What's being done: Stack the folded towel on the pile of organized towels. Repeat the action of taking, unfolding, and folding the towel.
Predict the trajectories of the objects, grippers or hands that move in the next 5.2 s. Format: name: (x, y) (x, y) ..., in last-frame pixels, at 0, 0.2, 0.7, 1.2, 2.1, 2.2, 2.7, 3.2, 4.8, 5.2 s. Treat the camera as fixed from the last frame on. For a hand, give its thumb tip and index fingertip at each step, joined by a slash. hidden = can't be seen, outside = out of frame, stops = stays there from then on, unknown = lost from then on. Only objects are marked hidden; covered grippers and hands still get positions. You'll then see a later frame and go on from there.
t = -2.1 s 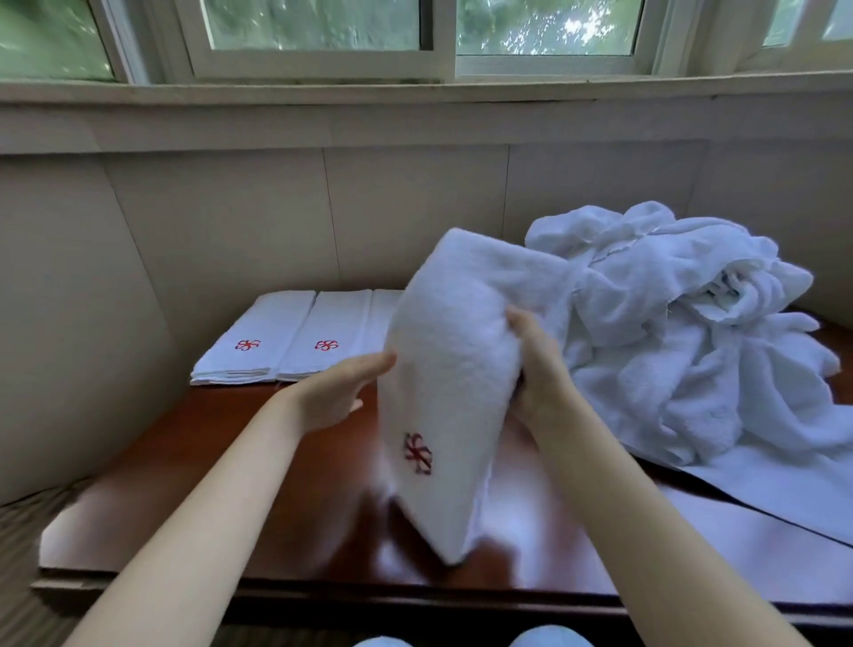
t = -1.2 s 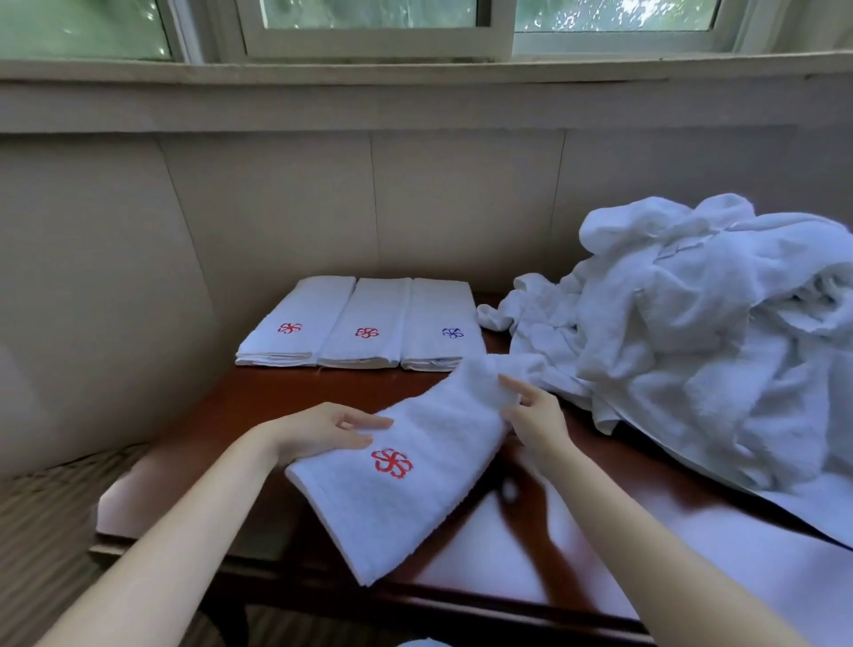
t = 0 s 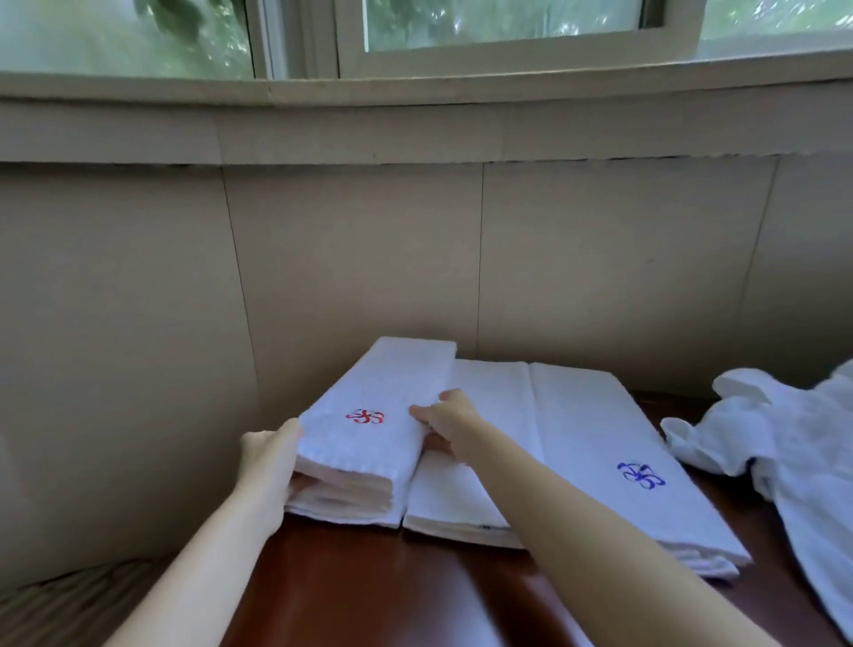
left hand: (303, 431)/(301, 441) (291, 442)/(278, 445) (372, 458)/(358, 417) (851, 462)/(813, 418) outside outside unknown
right hand: (406, 408)/(429, 400) (404, 405)/(428, 394) (455, 507)/(450, 468) outside outside outside outside outside outside outside

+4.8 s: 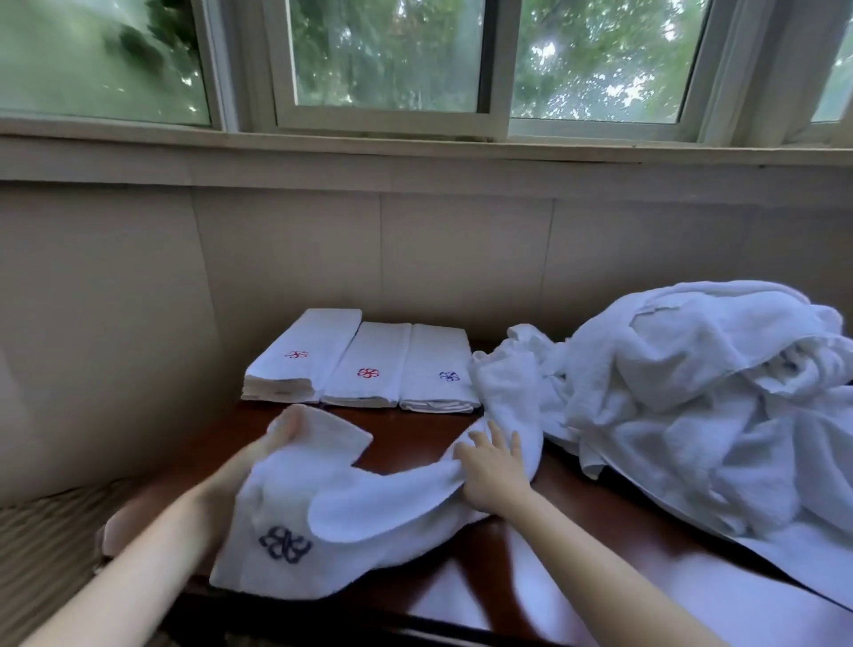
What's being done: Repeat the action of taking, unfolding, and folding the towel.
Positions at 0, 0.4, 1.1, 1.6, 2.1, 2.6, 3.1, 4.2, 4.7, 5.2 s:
white towel with blue flower emblem: (393, 504) (356, 531) (391, 560) (377, 501) (456, 467) (428, 434) (405, 515) (379, 511) (403, 500) (444, 544)
left hand: (281, 401)/(299, 424) (200, 413)/(185, 403) (394, 520)/(400, 512) (293, 360)/(301, 362) (229, 243)/(229, 258) (303, 295)/(286, 259) (338, 440)/(329, 422) (182, 415)/(196, 413) (155, 402)/(165, 390) (172, 517)/(159, 466)
right hand: (477, 474)/(457, 450) (432, 494)/(453, 503) (437, 481)/(437, 493) (549, 427)/(549, 425) (734, 284)/(716, 301) (538, 321)/(565, 281) (476, 449)/(481, 432) (518, 421)/(515, 411) (545, 396)/(542, 385) (563, 504)/(569, 496)

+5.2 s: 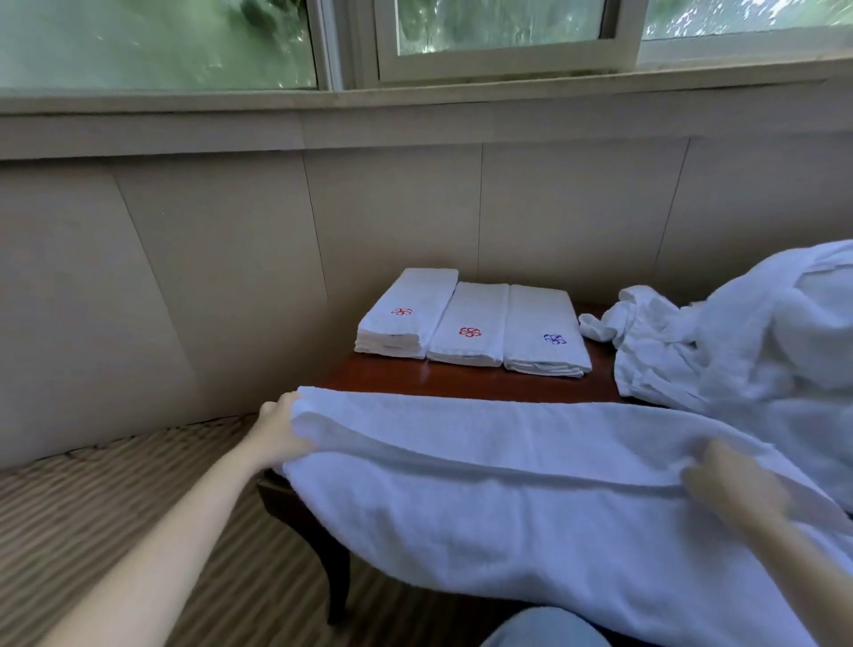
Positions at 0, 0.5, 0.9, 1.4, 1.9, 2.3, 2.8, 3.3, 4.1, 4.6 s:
white towel with blue flower emblem: (560, 500) (538, 486) (532, 475) (527, 473) (547, 481) (548, 489) (517, 476) (522, 490) (542, 491) (532, 492)
left hand: (316, 444)/(301, 400) (212, 408)/(203, 387) (294, 459)/(270, 463) (275, 398)/(282, 417) (351, 414)/(323, 409) (309, 408)/(284, 393) (304, 396)/(295, 382) (338, 397)/(326, 388) (613, 452)/(599, 422) (620, 488)/(619, 449)
right hand: (700, 477)/(707, 471) (530, 457)/(530, 430) (536, 440)/(540, 417) (537, 440)/(540, 417) (573, 469)/(572, 435) (603, 506)/(591, 468) (523, 451)/(521, 464) (584, 446)/(593, 465) (846, 435)/(814, 421) (763, 440)/(760, 417)

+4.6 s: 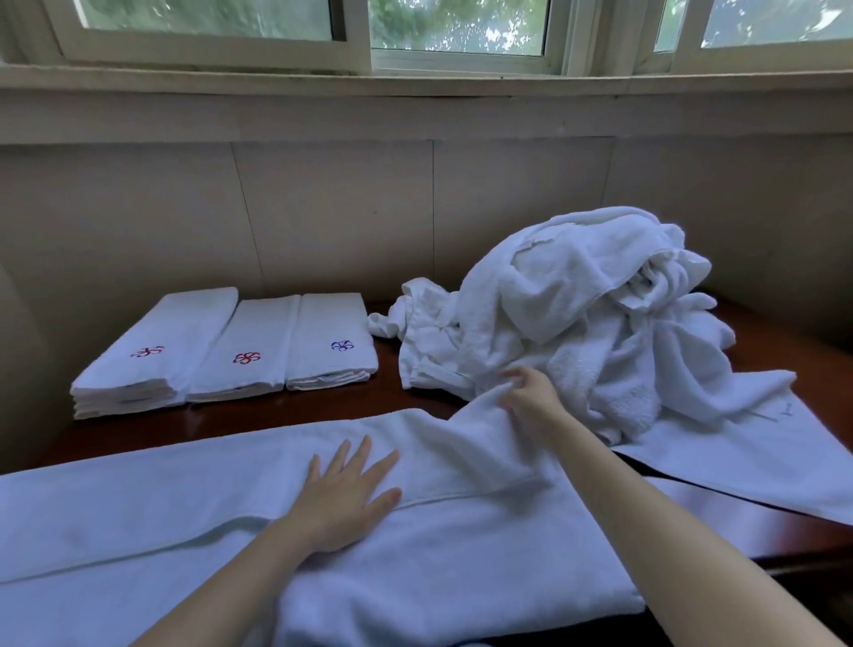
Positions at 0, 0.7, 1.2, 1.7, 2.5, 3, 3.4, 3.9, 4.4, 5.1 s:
white towel with blue flower emblem: (313, 527) (310, 516) (291, 533) (344, 521) (309, 495) (274, 468) (280, 474) (289, 493) (304, 486) (303, 485)
left hand: (396, 489)/(397, 447) (321, 451)/(302, 417) (227, 471)/(223, 435) outside/(149, 561) outside outside (137, 449)/(166, 426) (271, 443)/(284, 425) (262, 428)/(278, 433) (383, 424)/(381, 429)
right hand: (504, 402)/(502, 381) (487, 404)/(485, 368) (460, 421)/(459, 400) (235, 571)/(226, 524) (281, 505)/(244, 464) (297, 417)/(307, 421) (287, 416)/(313, 413) (541, 471)/(534, 473) (543, 429)/(542, 441) (443, 431)/(438, 429)

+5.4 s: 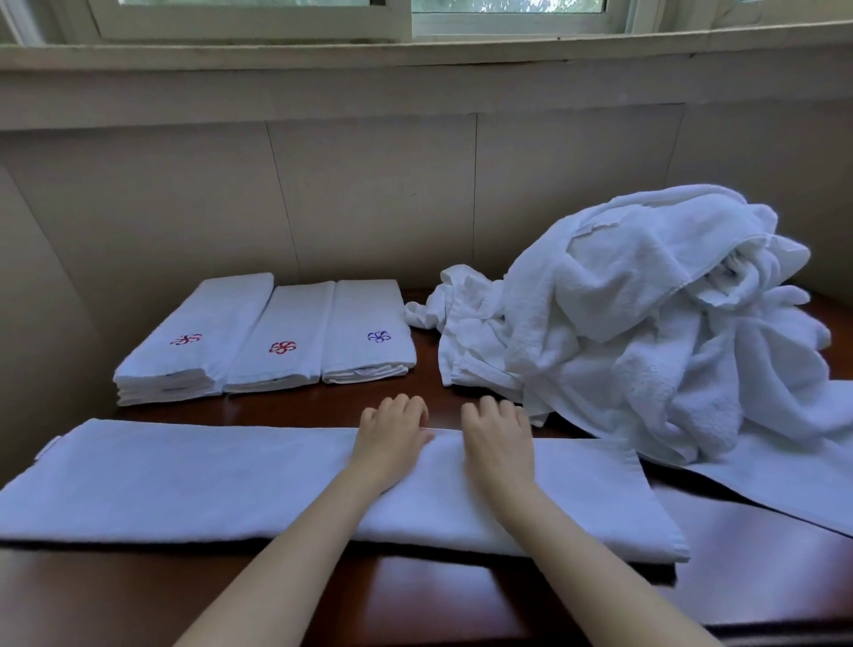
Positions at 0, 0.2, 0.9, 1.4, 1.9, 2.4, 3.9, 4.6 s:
white towel with blue flower emblem: (346, 487) (344, 487) (363, 483) (361, 490) (418, 498) (499, 486) (457, 517) (413, 527)
left hand: (430, 425)/(420, 414) (407, 425)/(404, 429) (92, 509)/(4, 509) (21, 425)/(13, 404) (400, 480)/(418, 458) (397, 462)/(353, 421) (361, 435)/(317, 428) (368, 467)/(369, 411)
right hand: (482, 449)/(471, 438) (427, 449)/(431, 456) (358, 482)/(391, 426) (372, 479)/(385, 437) (470, 455)/(476, 452) (631, 462)/(641, 458) (486, 467)/(509, 470) (436, 452)/(417, 405)

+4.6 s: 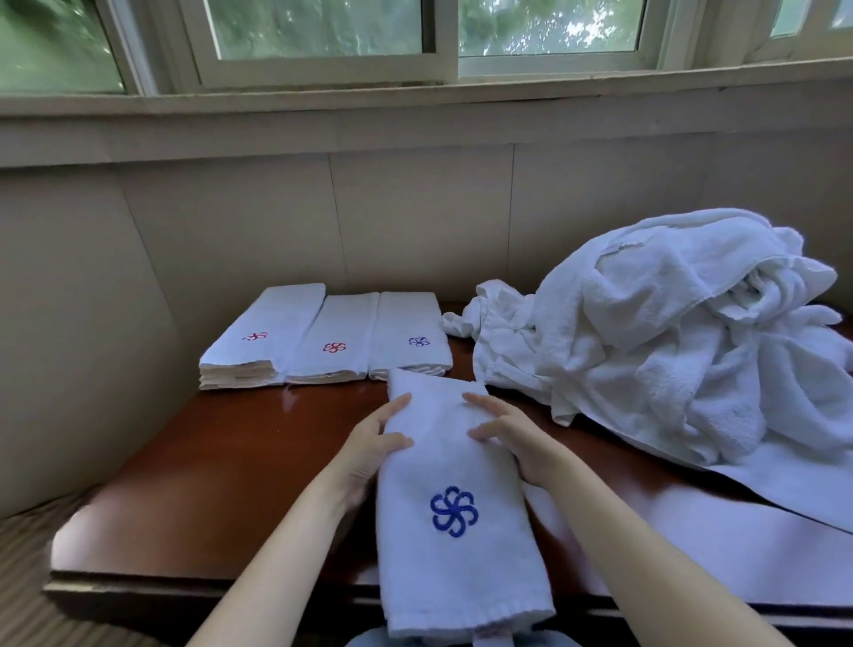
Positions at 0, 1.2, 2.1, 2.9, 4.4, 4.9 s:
white towel with blue flower emblem: (450, 494) (341, 331) (341, 323) stops
white towel with blue flower emblem: hidden hidden hidden (550, 313) (522, 375) (408, 436)
left hand: (412, 444)/(413, 399) (302, 349)/(307, 337) (333, 367)/(328, 345) (394, 341)/(397, 328) (465, 437)/(454, 429) (261, 473)/(265, 481)
right hand: (470, 436)/(455, 396) (356, 329)/(372, 319) (356, 354)/(364, 358) (470, 294)/(473, 311) (651, 323)/(637, 321) (478, 430)/(454, 409)

